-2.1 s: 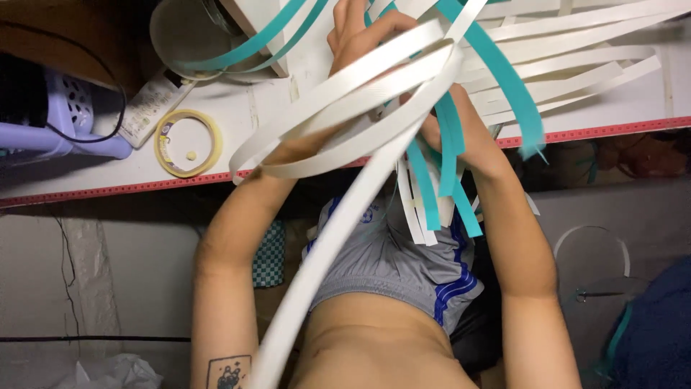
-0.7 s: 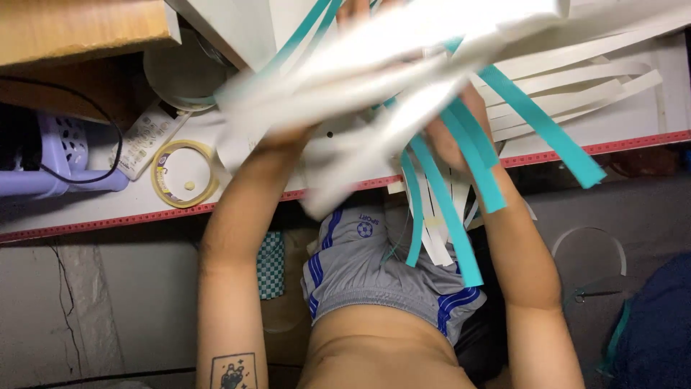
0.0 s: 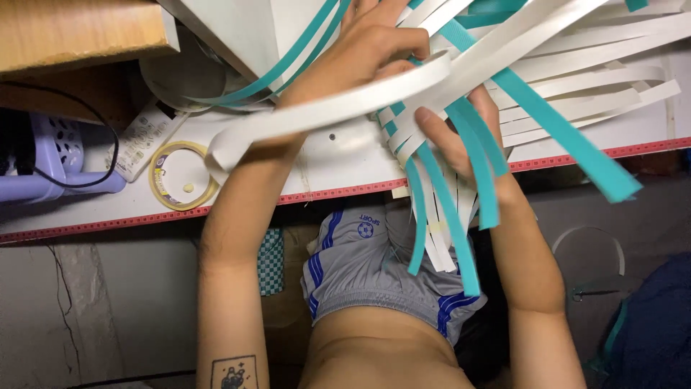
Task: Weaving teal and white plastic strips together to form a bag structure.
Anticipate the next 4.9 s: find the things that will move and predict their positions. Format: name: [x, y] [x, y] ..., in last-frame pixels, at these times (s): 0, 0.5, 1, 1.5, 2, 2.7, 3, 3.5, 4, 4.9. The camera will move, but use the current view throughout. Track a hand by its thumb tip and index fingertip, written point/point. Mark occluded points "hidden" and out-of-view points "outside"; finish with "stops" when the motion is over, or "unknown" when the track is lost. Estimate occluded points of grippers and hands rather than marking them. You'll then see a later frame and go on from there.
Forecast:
teal and white woven strip bag: [441, 95] [446, 99] [453, 96] [455, 90] [460, 88] [476, 96] [478, 85] [473, 85] [471, 84] [463, 87]
left hand: [419, 66]/[413, 72] [434, 72]/[421, 66] [442, 74]/[457, 39] [432, 54]/[449, 13] [423, 64]/[424, 46] [429, 73]/[416, 25] [431, 69]/[416, 29] [432, 67]/[415, 3] [419, 80]/[414, 5] [429, 72]/[450, 55]
right hand: [421, 110]/[437, 72] [532, 172]/[516, 199] [459, 95]/[464, 55] [457, 91]/[455, 68] [422, 102]/[421, 94] [443, 101]/[446, 90] [471, 91]/[463, 67] [428, 108]/[421, 121] [419, 113]/[411, 99] [454, 109]/[444, 115]

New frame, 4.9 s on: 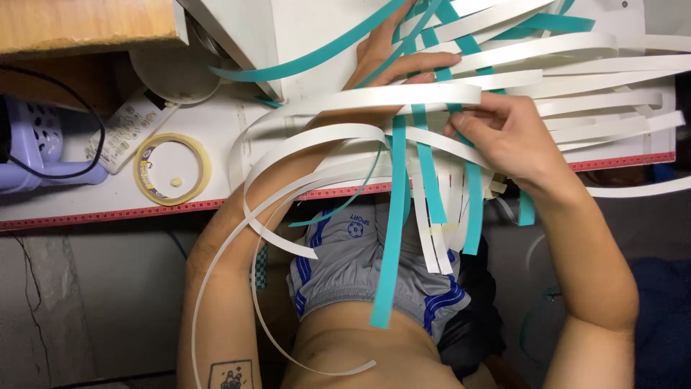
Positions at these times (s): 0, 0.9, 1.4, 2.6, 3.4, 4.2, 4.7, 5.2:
teal and white woven strip bag: [462, 95] [463, 95] [469, 93] [480, 91] [477, 92] stops
left hand: [430, 78]/[451, 63] [430, 81]/[453, 67] [430, 79]/[455, 67] [433, 72]/[455, 61] [435, 78]/[453, 64] [434, 80]/[453, 65] [440, 94]/[457, 68] [438, 92]/[457, 68]
right hand: [453, 116]/[443, 122] [509, 92]/[504, 84] [610, 53]/[556, 68] [465, 138]/[445, 126] [470, 135]/[467, 121] [441, 131]/[459, 121] [446, 130]/[464, 120] [451, 127]/[457, 110]

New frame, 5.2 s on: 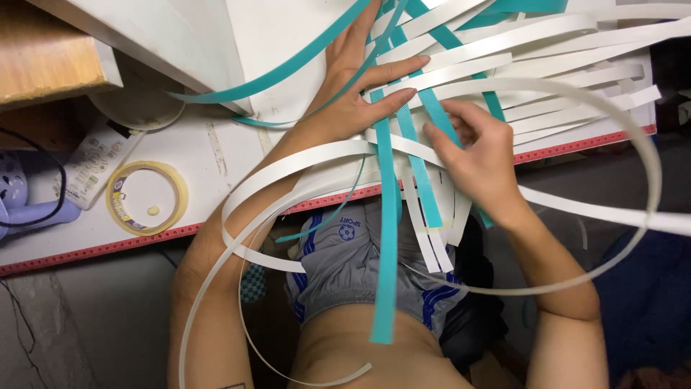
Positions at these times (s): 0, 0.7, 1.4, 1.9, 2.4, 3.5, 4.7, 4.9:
left hand: [412, 90]/[428, 64] [409, 88]/[430, 66] [410, 86]/[431, 70] [409, 87]/[429, 68] [412, 93]/[431, 72] [418, 96]/[432, 37] [421, 96]/[429, 32] [425, 101]/[415, 15]
right hand: [428, 126]/[433, 107] [425, 106]/[411, 86] [432, 99]/[422, 104] [459, 160]/[473, 132] [448, 107]/[455, 85] [421, 98]/[411, 104] [440, 81]/[446, 94] [438, 76]/[434, 98]

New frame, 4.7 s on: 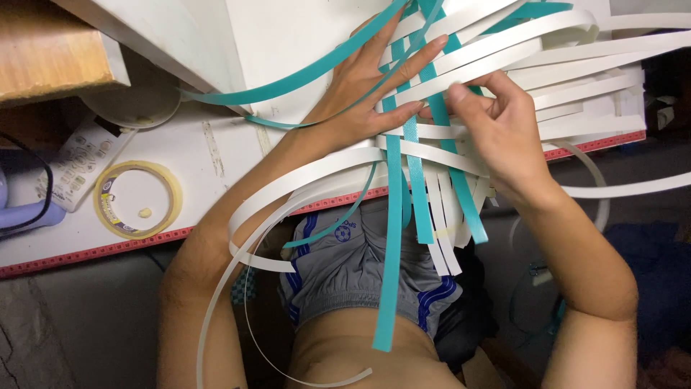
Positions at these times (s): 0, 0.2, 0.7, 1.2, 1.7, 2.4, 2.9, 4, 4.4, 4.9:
left hand: [426, 103]/[439, 39] [430, 107]/[425, 22] [417, 98]/[408, 21] [423, 110]/[403, 23] [434, 113]/[408, 34] [437, 122]/[411, 55] [397, 95]/[395, 52] [380, 63]/[398, 43] [452, 156]/[430, 54] [446, 144]/[423, 62]
right hand: [448, 89]/[452, 102] [446, 84]/[440, 105] [449, 85]/[440, 98] [448, 87]/[442, 109] [449, 88]/[453, 109] [450, 104]/[459, 122] [455, 103]/[456, 114] [457, 103]/[452, 109] [458, 100]/[453, 104] [458, 119]/[463, 119]

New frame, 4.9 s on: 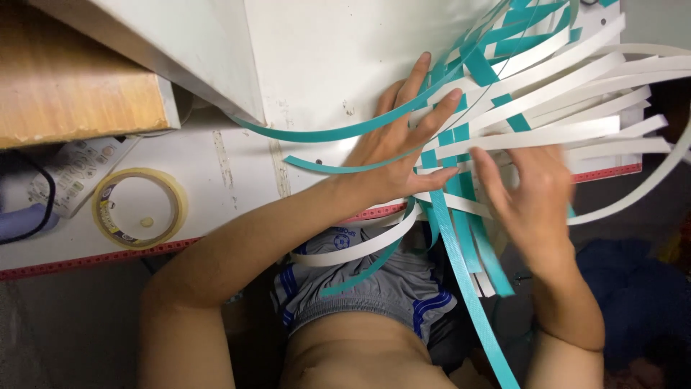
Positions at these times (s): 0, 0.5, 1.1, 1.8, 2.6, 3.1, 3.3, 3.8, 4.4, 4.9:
left hand: [462, 169]/[457, 95] [457, 168]/[457, 94] [459, 162]/[457, 96] [454, 167]/[460, 99] [455, 160]/[452, 95] [456, 160]/[443, 87] [458, 160]/[447, 87] [456, 160]/[449, 84] [435, 135]/[427, 74] [428, 122]/[420, 66]
right hand: [480, 148]/[483, 148] [471, 80]/[471, 87] [456, 70]/[457, 85] [465, 92]/[477, 83] [564, 130]/[586, 133] [476, 148]/[474, 164] [479, 155]/[489, 161] [469, 148]/[484, 121] [474, 151]/[472, 109] [473, 149]/[470, 106]

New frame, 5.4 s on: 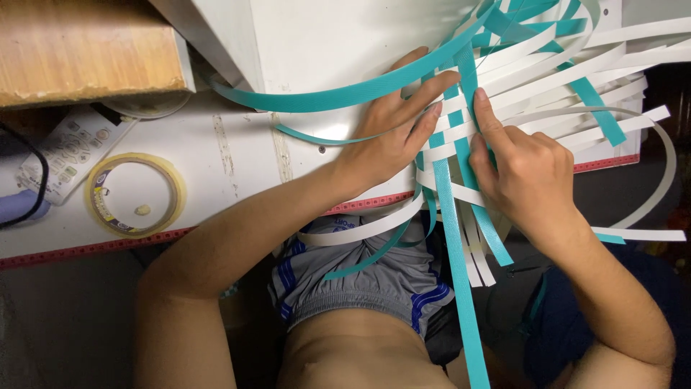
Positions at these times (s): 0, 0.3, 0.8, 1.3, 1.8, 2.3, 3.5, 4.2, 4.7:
teal and white woven strip bag: [483, 112] [488, 110] [493, 111] [497, 113] [495, 115] [495, 115] [509, 122] [510, 120] [504, 118]
left hand: [435, 102]/[459, 75] [439, 111]/[465, 77] [442, 118]/[476, 94] [441, 117]/[480, 95] [441, 121]/[480, 100] [439, 123]/[480, 100] [483, 110]/[473, 103] [465, 108]/[444, 120] [471, 104]/[468, 90]
right hand: [480, 136]/[479, 92] [484, 134]/[489, 93] [485, 135]/[489, 92] [499, 100]/[507, 71] [502, 94]/[506, 83] [486, 85]/[495, 84] [497, 116]/[531, 106] [557, 80]/[570, 75] [553, 84]/[566, 51]

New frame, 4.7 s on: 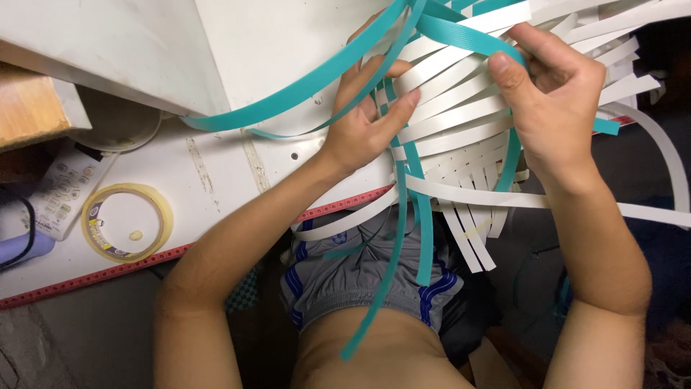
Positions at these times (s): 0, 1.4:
left hand: [415, 93]/[409, 79] [436, 107]/[436, 79]
right hand: [492, 60]/[505, 23] [466, 117]/[457, 109]

